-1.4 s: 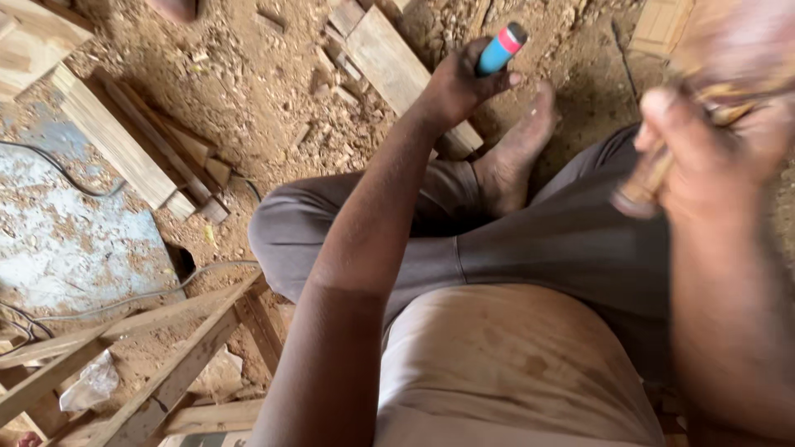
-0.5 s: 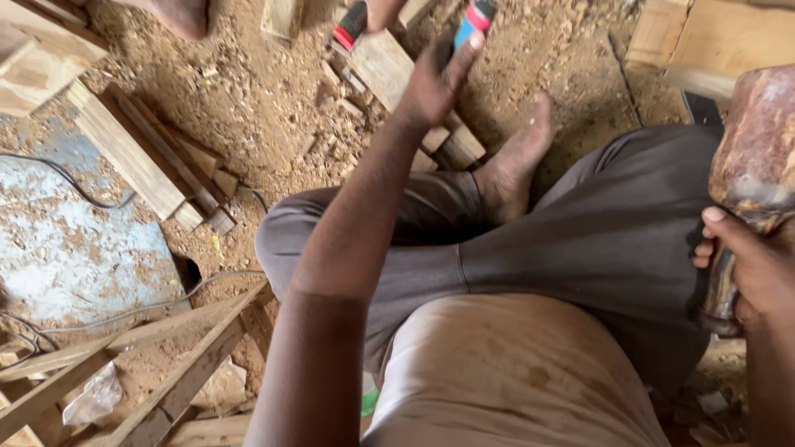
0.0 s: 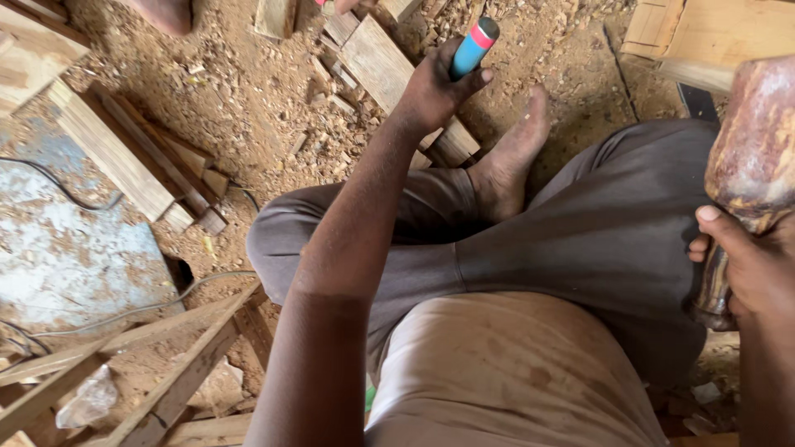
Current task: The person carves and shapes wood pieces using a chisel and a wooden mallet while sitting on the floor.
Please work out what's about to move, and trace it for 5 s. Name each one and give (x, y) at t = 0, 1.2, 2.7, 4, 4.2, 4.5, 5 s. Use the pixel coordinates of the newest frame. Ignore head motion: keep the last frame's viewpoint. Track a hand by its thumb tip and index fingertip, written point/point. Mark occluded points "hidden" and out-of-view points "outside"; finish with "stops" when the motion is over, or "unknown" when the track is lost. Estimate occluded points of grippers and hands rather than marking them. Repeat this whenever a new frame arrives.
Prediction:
blue-handled chisel: (466, 58) (454, 41) (462, 67) (468, 56) (468, 60) (470, 67) (475, 61)
wooden mallet: (752, 168) (709, 160) (567, 103) (666, 108) (706, 103) (579, 99) (714, 106)
left hand: (497, 73)/(481, 67) (479, 54)/(459, 13) (487, 82)/(477, 50) (495, 73)/(482, 39) (496, 75)/(485, 36) (498, 81)/(484, 53) (499, 77)/(487, 58)
right hand: (714, 211)/(719, 215) (652, 222)/(668, 216) (550, 164)/(563, 141) (621, 164)/(636, 142) (645, 149)/(657, 148) (554, 157)/(568, 109) (658, 142)/(672, 143)

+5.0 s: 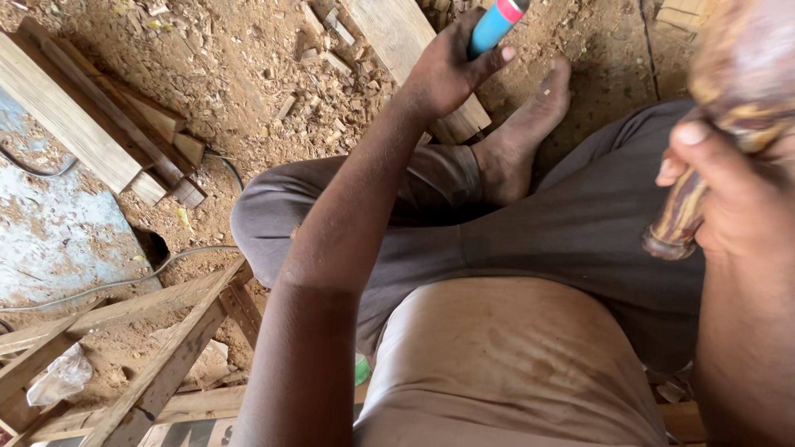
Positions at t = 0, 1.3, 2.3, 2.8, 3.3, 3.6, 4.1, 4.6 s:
blue-handled chisel: (486, 35) (476, 25) (371, 107) (373, 123) (398, 107) (394, 126) (397, 135) (382, 125)
wooden mallet: (745, 93) (578, 64) (733, 183) (743, 153) (748, 151) (773, 149) (753, 162) (757, 146)
short pale plank with tenons: (394, 35) (394, 35) (394, 35) (394, 35) (414, 62) (393, 25) stops
left hand: (512, 54)/(497, 32) (499, 48)/(494, 11) (383, 112)/(379, 89) (379, 138)/(372, 120) (420, 122)/(394, 102) (411, 134)/(396, 114) (412, 152)/(404, 130) (397, 126)/(389, 115)
right hand: (682, 130)/(696, 132) (562, 124)/(584, 74) (701, 245)/(715, 237) (704, 212)/(718, 194) (715, 211)/(726, 200) (727, 211)/(737, 200) (715, 217)/(723, 206) (723, 205)/(730, 191)

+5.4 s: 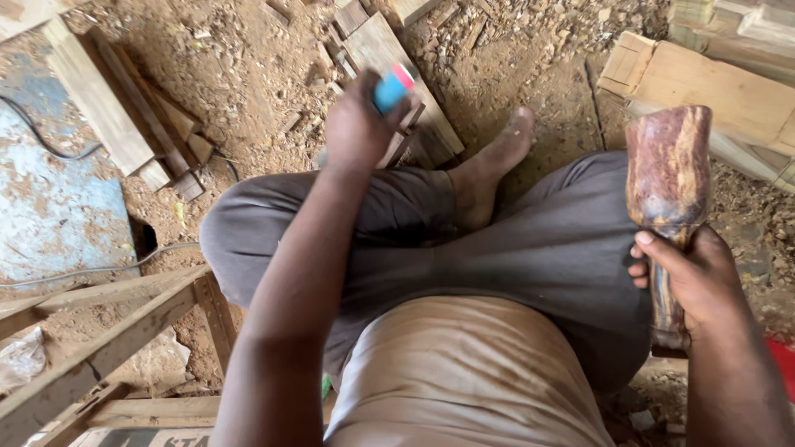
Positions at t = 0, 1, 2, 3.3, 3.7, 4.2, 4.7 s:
blue-handled chisel: (383, 99) (360, 96) hidden (378, 118) (352, 120) (366, 107) (374, 114)
wooden mallet: (668, 189) (682, 178) (409, 170) (467, 130) (514, 162) (489, 118) (404, 105)
left hand: (413, 112)/(378, 93) (409, 97)/(383, 93) (410, 138)/(411, 117) (409, 121)/(408, 101) (400, 114)/(387, 92) (409, 111)/(408, 96) (408, 129)/(414, 101)
right hand: (645, 238)/(650, 229) (653, 222)/(664, 219) (457, 206)/(454, 128) (481, 202)/(504, 133) (502, 227)/(523, 176) (456, 197)/(476, 138) (431, 165)/(433, 89)

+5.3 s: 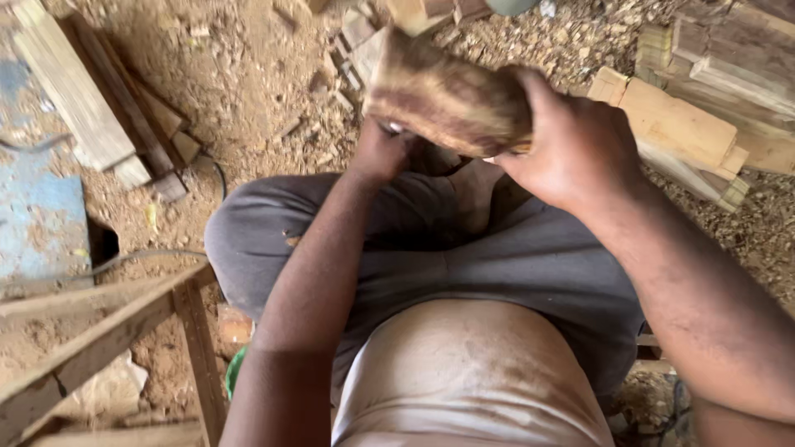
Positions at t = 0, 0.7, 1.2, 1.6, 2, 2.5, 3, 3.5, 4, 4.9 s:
blue-handled chisel: (394, 128) (379, 116) (362, 104) (388, 100) (381, 97) (400, 84) (423, 70) (323, 186) (276, 242) (383, 158)
wooden mallet: (453, 102) (457, 110) (530, 146) (574, 124) (474, 101) (432, 109) (630, 187) (587, 178) (604, 165) (623, 160)
left hand: (415, 136)/(421, 119) (427, 123)/(427, 103) (412, 97)/(403, 74) (430, 100)/(428, 82) (413, 100)/(414, 82) (404, 102)/(408, 88) (459, 79)/(447, 63) (333, 167)/(333, 124) (296, 250)/(260, 220) (409, 167)/(391, 154)
right hand: (489, 153)/(506, 77) (472, 160)/(503, 105) (514, 209)/(529, 166) (538, 196)/(553, 162) (474, 161)/(494, 102) (473, 157)/(497, 97) (621, 237)/(645, 227) (594, 227)/(602, 221) (599, 207)/(624, 224) (614, 206)/(629, 195)

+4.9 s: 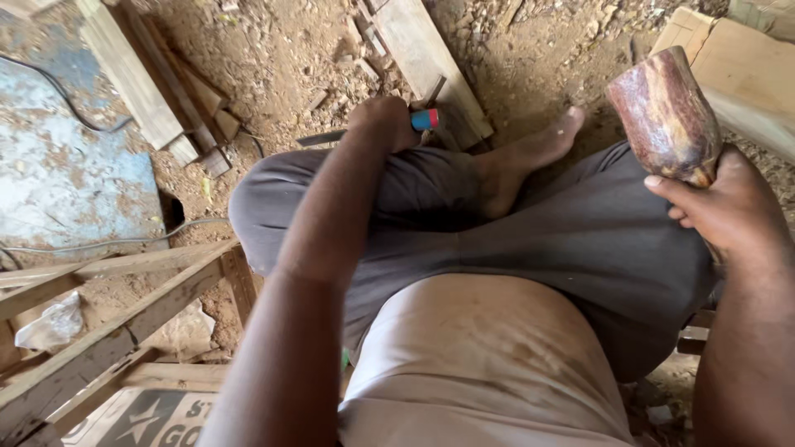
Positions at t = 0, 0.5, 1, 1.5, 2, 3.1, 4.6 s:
blue-handled chisel: (391, 125) (425, 100) (414, 140) (400, 73) (416, 90) (432, 85) (396, 63)
wooden mallet: (668, 124) (664, 116) (661, 118) (661, 126) (671, 113) (651, 91) (561, 72)
left hand: (417, 135)/(401, 121) (425, 121)/(414, 93) (433, 150)/(398, 94) (442, 83)/(426, 65) (459, 94)/(446, 71) (460, 97)/(460, 81) (426, 67)/(424, 44)
right hand: (650, 180)/(673, 167) (645, 175)/(670, 156) (640, 175)/(667, 155) (644, 182)/(671, 168) (647, 175)/(691, 152) (514, 103)/(538, 64) (542, 161)/(550, 143)

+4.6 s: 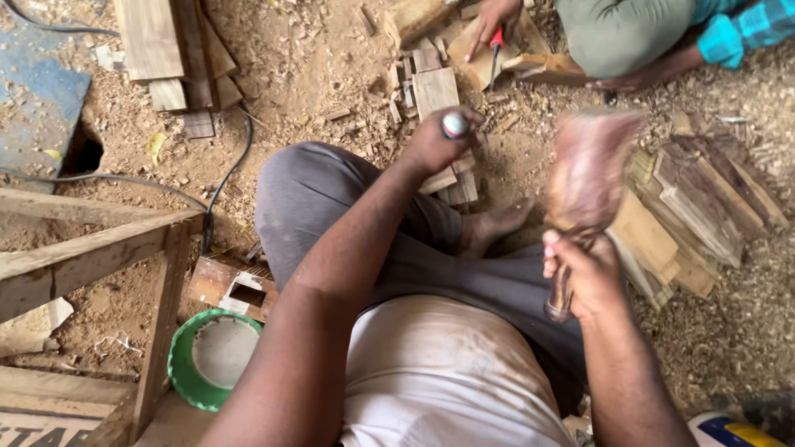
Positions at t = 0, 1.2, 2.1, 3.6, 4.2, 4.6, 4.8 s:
blue-handled chisel: (453, 125) (473, 159) (530, 128) (527, 154) (490, 164) (402, 65) (389, 167)
wooden mallet: (586, 186) (714, 224) (613, 293) (581, 198) (617, 339) (626, 339) (624, 336)
left hand: (475, 140)/(480, 124) (493, 177)/(494, 157) (537, 151)/(529, 109) (536, 172)/(523, 162) (508, 188)/(493, 176) (430, 89)/(428, 82) (396, 178)/(413, 146)
right hand: (554, 237)/(555, 229) (689, 200)/(683, 196) (584, 321)/(585, 323) (569, 233)/(592, 208) (582, 357)/(594, 350) (588, 350)/(594, 353) (587, 352)/(592, 356)

